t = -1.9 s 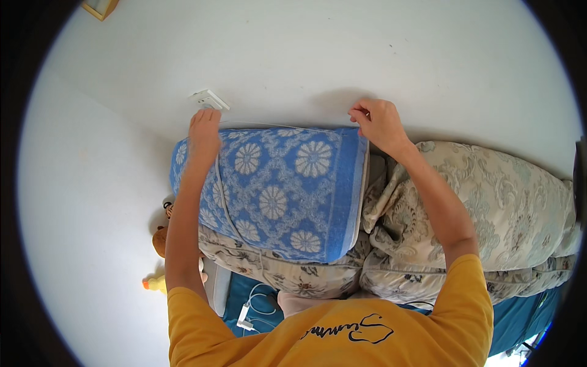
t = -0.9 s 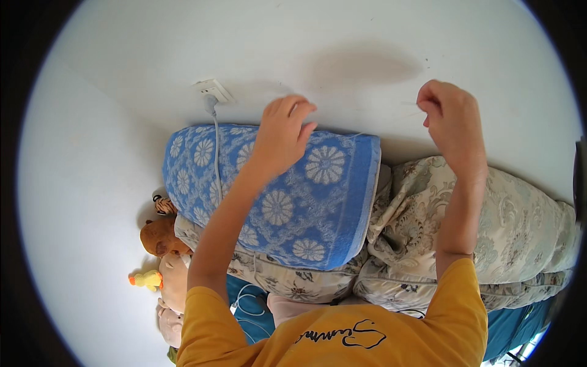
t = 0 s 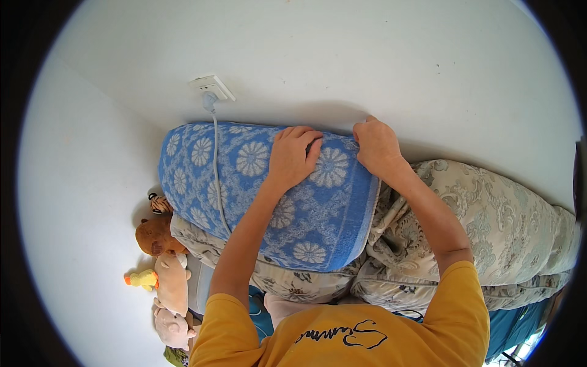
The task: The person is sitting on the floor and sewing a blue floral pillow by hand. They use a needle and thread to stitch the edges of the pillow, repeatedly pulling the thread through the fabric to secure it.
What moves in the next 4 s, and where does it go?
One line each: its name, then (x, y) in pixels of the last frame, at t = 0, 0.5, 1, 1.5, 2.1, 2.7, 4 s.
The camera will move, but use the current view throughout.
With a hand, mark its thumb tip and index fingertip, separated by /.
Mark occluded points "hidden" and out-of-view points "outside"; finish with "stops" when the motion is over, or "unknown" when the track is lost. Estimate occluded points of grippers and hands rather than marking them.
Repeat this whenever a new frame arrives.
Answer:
left hand: (318, 142)/(319, 137) (324, 143)/(323, 138) (326, 142)/(328, 140) (328, 146)/(329, 143) (328, 146)/(327, 145) (328, 148)/(327, 143) (331, 134)/(333, 133)
right hand: (366, 145)/(361, 140) (352, 151)/(356, 142) (357, 144)/(354, 142) (362, 146)/(360, 145) (350, 144)/(350, 142) (357, 143)/(357, 141) (355, 141)/(356, 138)

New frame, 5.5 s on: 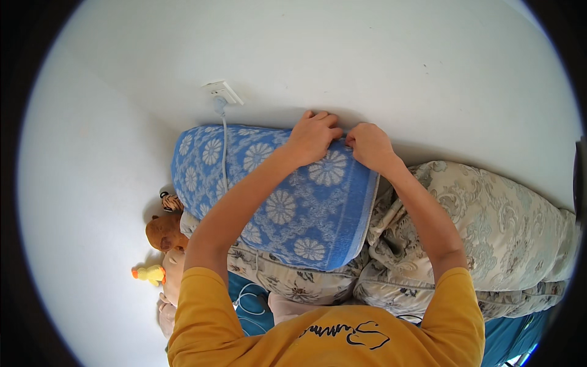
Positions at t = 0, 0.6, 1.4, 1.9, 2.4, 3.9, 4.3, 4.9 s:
sewing needle with white thread: (344, 138) (342, 138) (237, 129) (317, 120) (376, 111) (339, 136) (340, 136) (334, 135)
left hand: (329, 138)/(334, 139) (323, 141)/(334, 136) (225, 137)/(235, 130) (293, 114)/(304, 114) (315, 133)/(318, 126) (310, 139)/(313, 134) (311, 140)/(314, 139) (310, 140)/(314, 139)
right hand: (356, 146)/(350, 146) (350, 143)/(351, 145) (360, 115)/(358, 118) (323, 119)/(318, 118) (383, 98)/(381, 100) (350, 142)/(347, 141) (348, 138)/(347, 138) (343, 139)/(341, 138)

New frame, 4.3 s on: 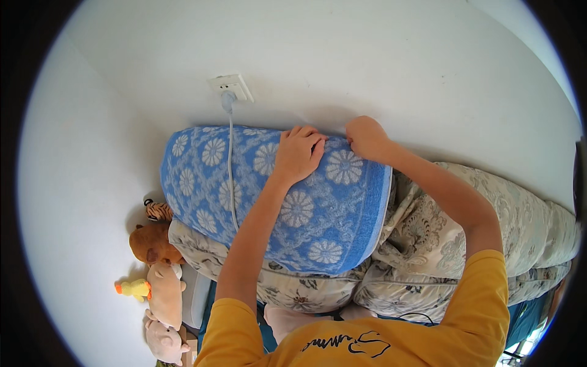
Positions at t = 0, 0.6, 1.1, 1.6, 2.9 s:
sewing needle with white thread: (347, 139) (340, 138) (339, 140) (340, 140) (329, 138)

